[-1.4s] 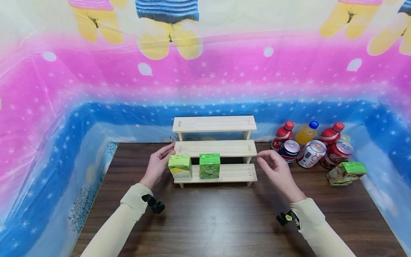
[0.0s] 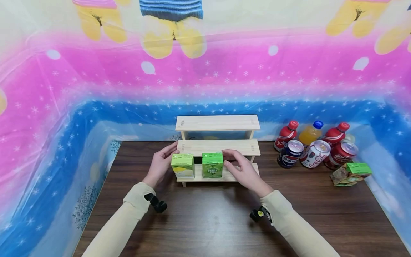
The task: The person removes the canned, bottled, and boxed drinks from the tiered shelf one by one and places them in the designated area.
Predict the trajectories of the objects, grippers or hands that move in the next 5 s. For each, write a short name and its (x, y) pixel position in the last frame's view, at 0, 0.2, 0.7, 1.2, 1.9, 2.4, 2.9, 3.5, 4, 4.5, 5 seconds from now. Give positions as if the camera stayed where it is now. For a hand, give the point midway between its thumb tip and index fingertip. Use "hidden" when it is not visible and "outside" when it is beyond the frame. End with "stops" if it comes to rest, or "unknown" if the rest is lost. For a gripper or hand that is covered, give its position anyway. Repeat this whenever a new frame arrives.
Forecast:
green juice box: (213, 166) (213, 166) (212, 166) (212, 166) (222, 171) (245, 173) (272, 174) (308, 171) (318, 173) (322, 174) (322, 173)
right hand: (218, 155) (217, 156) (213, 156) (214, 157) (222, 162) (247, 164) (275, 165) (310, 164) (320, 164) stops

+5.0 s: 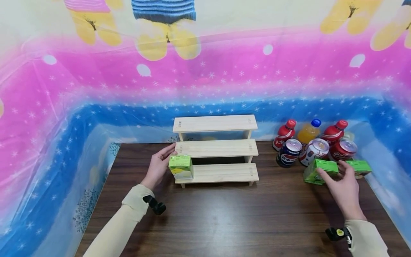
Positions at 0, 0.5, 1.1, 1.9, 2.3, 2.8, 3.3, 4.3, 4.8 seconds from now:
right hand: (321, 163) (320, 164) (322, 165) (323, 164) (326, 161) (299, 153) (271, 149) (221, 150) (196, 158)

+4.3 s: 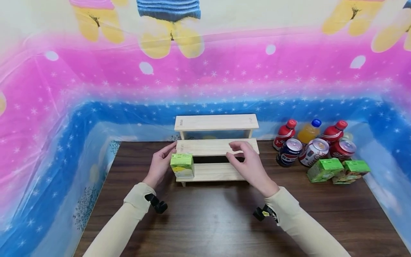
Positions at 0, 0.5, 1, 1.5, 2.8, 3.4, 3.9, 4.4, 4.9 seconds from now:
yellow and lime juice box: (182, 166) (182, 166) (182, 166) (183, 166) (216, 171) (255, 172) (283, 168) (294, 172) (295, 172)
right hand: (223, 148) (197, 157) (188, 158) (183, 158) (216, 162) (254, 163) (283, 160) (293, 163) (299, 163)

